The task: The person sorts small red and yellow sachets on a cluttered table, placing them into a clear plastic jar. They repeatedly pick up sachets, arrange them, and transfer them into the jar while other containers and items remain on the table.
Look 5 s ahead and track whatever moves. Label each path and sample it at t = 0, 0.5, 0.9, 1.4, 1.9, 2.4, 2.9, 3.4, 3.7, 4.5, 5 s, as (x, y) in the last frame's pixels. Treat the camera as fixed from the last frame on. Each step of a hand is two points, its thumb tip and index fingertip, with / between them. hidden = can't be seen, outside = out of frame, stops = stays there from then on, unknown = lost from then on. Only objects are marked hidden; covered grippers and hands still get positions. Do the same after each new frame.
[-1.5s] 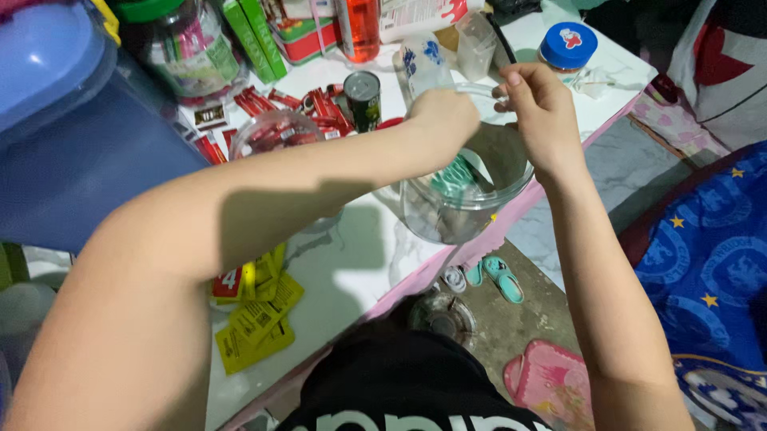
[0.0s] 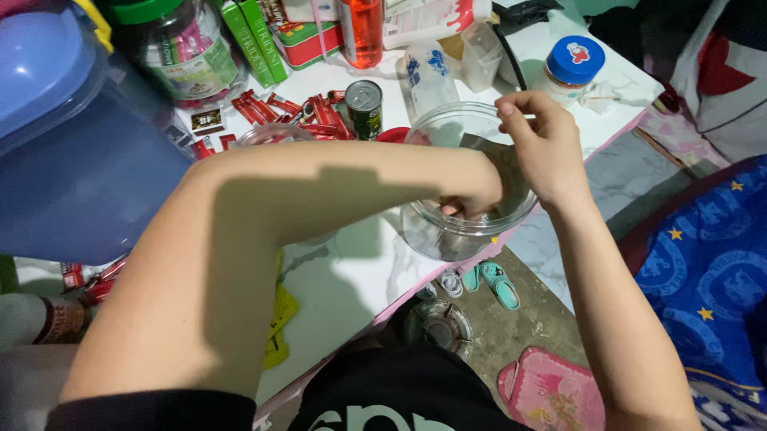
small clear plastic jar: (276, 135) (276, 135) (256, 183) (237, 243) (202, 242) (196, 253) stops
bunch of red coffee sachets: hidden hidden hidden (284, 138) (287, 96) (214, 177) (205, 213) (161, 209) (147, 201) (149, 180) (181, 208)
left hand: (462, 216)/(455, 211) (416, 74)/(412, 58) (296, 227)/(198, 171) (263, 269)/(211, 237) (223, 286)/(233, 246) (189, 192)/(231, 184) (210, 217)/(236, 203) (142, 187)/(184, 166) (121, 189)/(170, 167) (169, 199)/(189, 176) (198, 224)/(225, 215)
right hand: (503, 109)/(501, 107) (513, 103)/(511, 92) (463, 175)/(463, 163) (294, 176)/(262, 149) (277, 115)/(281, 111) (207, 150)/(200, 142) (240, 135)/(238, 124) (212, 248)/(167, 184) (233, 208)/(232, 189) (234, 191)/(240, 183) (193, 214)/(189, 175)

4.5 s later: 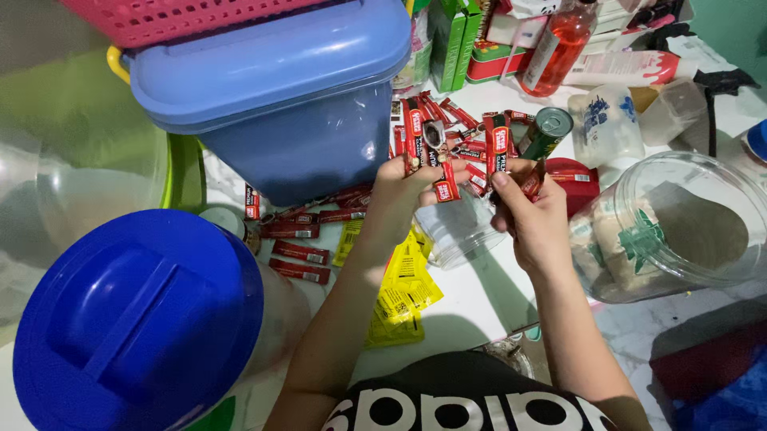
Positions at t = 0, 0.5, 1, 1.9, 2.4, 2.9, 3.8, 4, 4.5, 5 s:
bunch of red coffee sachets: (428, 146) (457, 178) (439, 160) (450, 169) (450, 161) (449, 172) (384, 144) (382, 145) (409, 156) (412, 159)
pair of red coffee sachets: hidden hidden hidden hidden hidden hidden hidden hidden (472, 157) (449, 170)
left hand: (437, 168)/(451, 153) (458, 196)/(469, 195) (449, 174)/(456, 171) (458, 177)/(465, 168) (468, 191)/(464, 164) (467, 197)/(470, 181) (427, 167)/(423, 159) (426, 165)/(421, 158) (426, 157)/(435, 155) (433, 166)/(434, 148)
right hand: (499, 177)/(499, 171) (474, 187)/(481, 152) (520, 160)/(501, 127) (482, 176)/(461, 161) (517, 152)/(508, 134) (517, 161)/(505, 149) (530, 168)/(538, 172) (530, 164)/(532, 166) (492, 117)/(491, 118) (452, 143)/(454, 139)

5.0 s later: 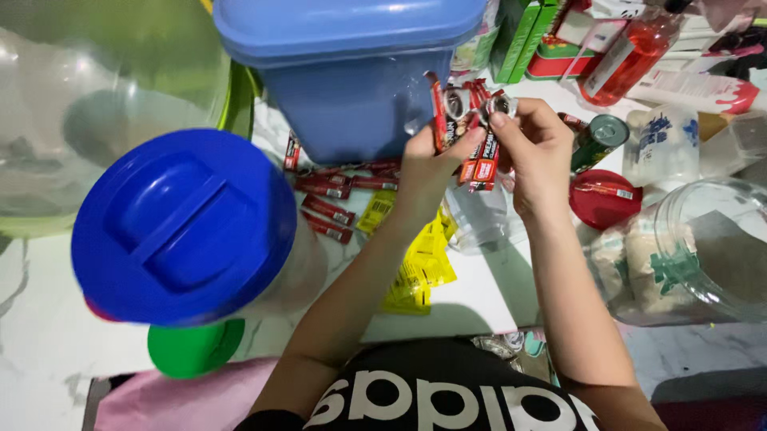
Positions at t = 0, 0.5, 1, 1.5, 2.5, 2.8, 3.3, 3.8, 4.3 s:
bunch of red coffee sachets: (455, 126) (453, 159) (550, 227) (579, 249) (544, 202) (574, 195) (624, 189) (602, 203) (500, 142)
pair of red coffee sachets: (489, 146) (545, 233) (665, 336) (717, 373) (616, 320) (681, 294) outside (746, 302) (638, 323)
left hand: (475, 136)/(479, 120) (472, 167)/(476, 154) (576, 241)/(574, 220) (610, 258)/(600, 229) (568, 233)/(571, 198) (588, 234)/(594, 204) (630, 232)/(627, 204) (609, 254)/(605, 234) (526, 152)/(523, 149)
right hand: (497, 118)/(500, 115) (553, 161)/(553, 158) (609, 221)/(617, 208) (661, 240)/(666, 226) (591, 192)/(588, 182) (650, 176)/(647, 167) (694, 239)/(712, 181) (678, 240)/(672, 205) (628, 286)/(630, 291)

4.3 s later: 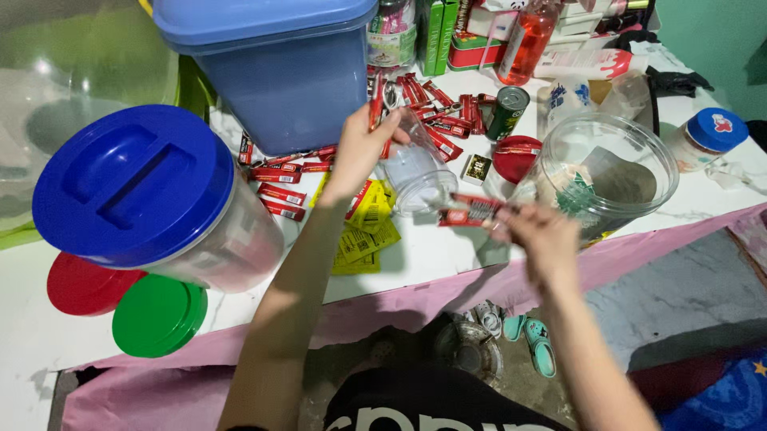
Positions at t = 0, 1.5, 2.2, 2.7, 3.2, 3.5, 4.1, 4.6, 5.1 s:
bunch of red coffee sachets: (381, 108) (421, 102) (424, 103) (420, 103) (429, 104) (449, 168) (413, 175) (415, 176) (424, 181)
pair of red coffee sachets: (473, 213) (410, 171) stops
left hand: (400, 112)/(404, 114) (436, 108)/(440, 111) (435, 109)/(440, 112) (430, 107)/(436, 110) (443, 121)/(449, 120) (465, 165)/(476, 205) (395, 177)/(417, 199) (407, 185)/(433, 182) (413, 190)/(421, 185)
right hand: (506, 214)/(508, 218) (425, 168)/(422, 171) (418, 190)/(417, 181) (418, 196)/(415, 183) (496, 191)/(495, 178) (494, 161)/(501, 180) (511, 165)/(506, 167) (513, 172)/(509, 173) (467, 201)/(467, 206)

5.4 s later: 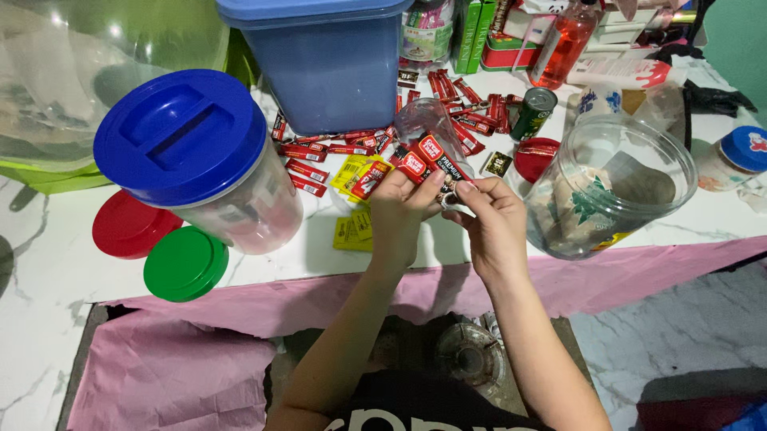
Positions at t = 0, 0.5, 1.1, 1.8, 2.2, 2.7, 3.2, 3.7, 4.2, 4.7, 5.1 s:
small clear plastic jar: (429, 141) (429, 141) (429, 141) (429, 141) (429, 141) (429, 141) (429, 141) (418, 133) (412, 130) (403, 128) (403, 125)
bunch of red coffee sachets: (431, 170) (426, 183) (441, 203) (450, 210) (434, 209) (444, 231) (448, 233) (450, 197) (441, 159) (428, 164) (420, 162)
left hand: (436, 176)/(436, 170) (429, 179)/(434, 189) (437, 183)/(456, 181) (395, 158)/(418, 178) (403, 166)/(419, 152) (451, 213)/(443, 195) (451, 223)/(451, 204) (419, 197)/(416, 155) (438, 195)/(453, 167) stops
right hand: (467, 187)/(467, 191) (449, 202)/(435, 216) (478, 202)/(464, 207) (476, 213)/(473, 212) (458, 218)/(456, 216) (462, 256)/(452, 258) (466, 255)/(457, 256) (463, 219)/(455, 227) (455, 176)/(450, 179) (449, 168)/(447, 186) (451, 195)/(451, 179)

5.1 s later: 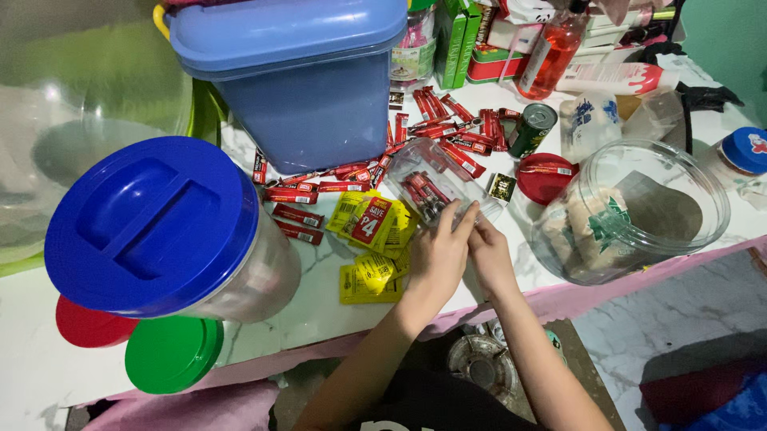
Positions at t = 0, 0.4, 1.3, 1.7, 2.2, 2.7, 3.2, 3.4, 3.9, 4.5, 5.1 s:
bunch of red coffee sachets: (428, 195) (425, 187) (432, 178) (432, 181) stops
right hand: (465, 228)/(462, 210) (442, 223)/(433, 193) (439, 221)/(435, 191) (444, 228)/(439, 193) (440, 222)/(437, 189) (451, 243)/(447, 217) (450, 236)/(440, 201) (447, 236)/(436, 204) (447, 233)/(435, 200) (435, 220)/(431, 189) (434, 221)/(428, 195)

